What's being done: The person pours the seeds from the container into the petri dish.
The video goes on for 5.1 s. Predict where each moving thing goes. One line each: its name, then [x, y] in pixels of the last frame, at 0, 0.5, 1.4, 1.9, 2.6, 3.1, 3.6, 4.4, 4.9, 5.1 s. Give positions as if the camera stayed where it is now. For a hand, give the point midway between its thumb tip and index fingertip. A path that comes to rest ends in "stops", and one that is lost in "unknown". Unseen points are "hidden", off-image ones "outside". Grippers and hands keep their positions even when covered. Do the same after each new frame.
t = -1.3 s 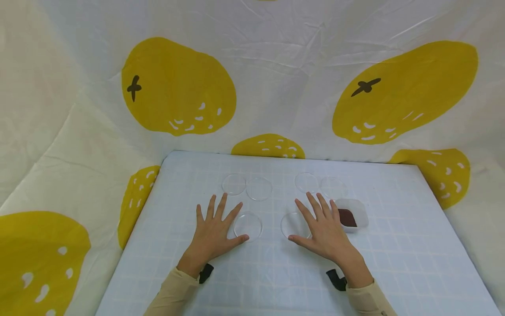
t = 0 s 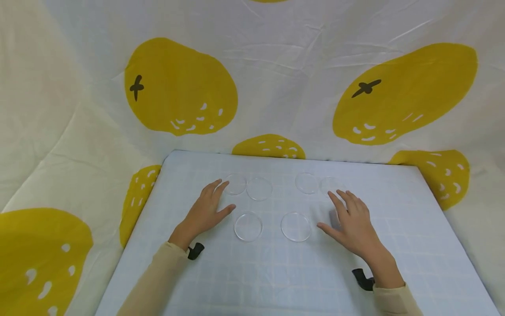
clear square plastic seed container: [350, 215] [350, 215] [348, 216] [348, 215] [347, 207] [328, 195] [307, 184] [280, 171] [267, 170] [264, 170]
left hand: [229, 195] [227, 187] stops
right hand: [325, 211] [345, 208] [356, 214] [353, 214] [350, 206] [332, 194] [310, 183] [283, 169] [272, 166] [268, 166]

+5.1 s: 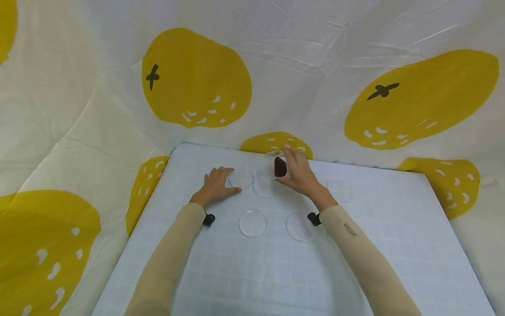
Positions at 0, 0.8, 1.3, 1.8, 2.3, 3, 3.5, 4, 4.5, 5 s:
clear square plastic seed container: [275, 167] [261, 164] [255, 165] [253, 166] [251, 166] stops
right hand: [278, 164] [265, 162] [257, 161] [254, 163] [251, 164] [250, 164] stops

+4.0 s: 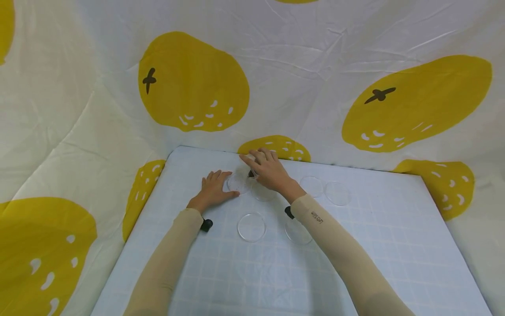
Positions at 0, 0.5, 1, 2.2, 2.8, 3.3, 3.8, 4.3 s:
clear square plastic seed container: [248, 171] [248, 171] [247, 171] [248, 169] [254, 168] [270, 169] [281, 171] [288, 173]
right hand: [246, 167] [246, 169] [245, 169] [248, 166] [254, 165] [269, 167] [282, 170] [290, 171]

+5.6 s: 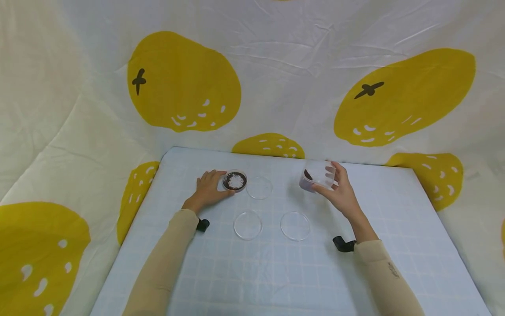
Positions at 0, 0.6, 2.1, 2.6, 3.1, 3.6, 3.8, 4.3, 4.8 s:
clear square plastic seed container: [318, 176] [342, 186] [364, 203] stops
right hand: [324, 174] [350, 185] [375, 203] [379, 203] [386, 195] [363, 186] [348, 182] [314, 173] [288, 173]

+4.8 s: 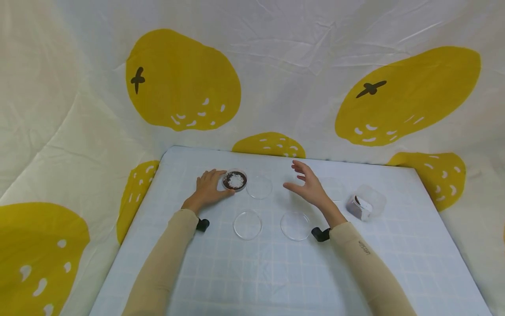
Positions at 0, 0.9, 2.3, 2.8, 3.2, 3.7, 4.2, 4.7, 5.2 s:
clear round petri dish lid: [259, 187] [259, 187] [258, 186] [258, 185] [258, 184] [259, 182] [258, 179] [258, 178] [252, 175]
right hand: [288, 173] [267, 184] [264, 187] [262, 184] [261, 181] [258, 178] [256, 176] [254, 175] [249, 173]

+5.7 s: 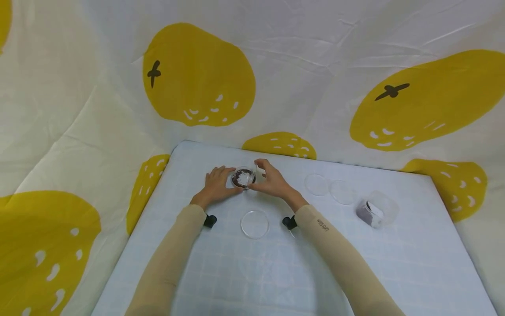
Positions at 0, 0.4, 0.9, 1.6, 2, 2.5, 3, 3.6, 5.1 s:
clear round petri dish lid: [255, 175] [253, 173] [250, 171] [245, 171] [242, 171] [239, 174] [239, 175] [239, 176] [245, 177]
right hand: [251, 173] [250, 171] [247, 169] [240, 168] [239, 169] [236, 172] [236, 173] [236, 174] [293, 196]

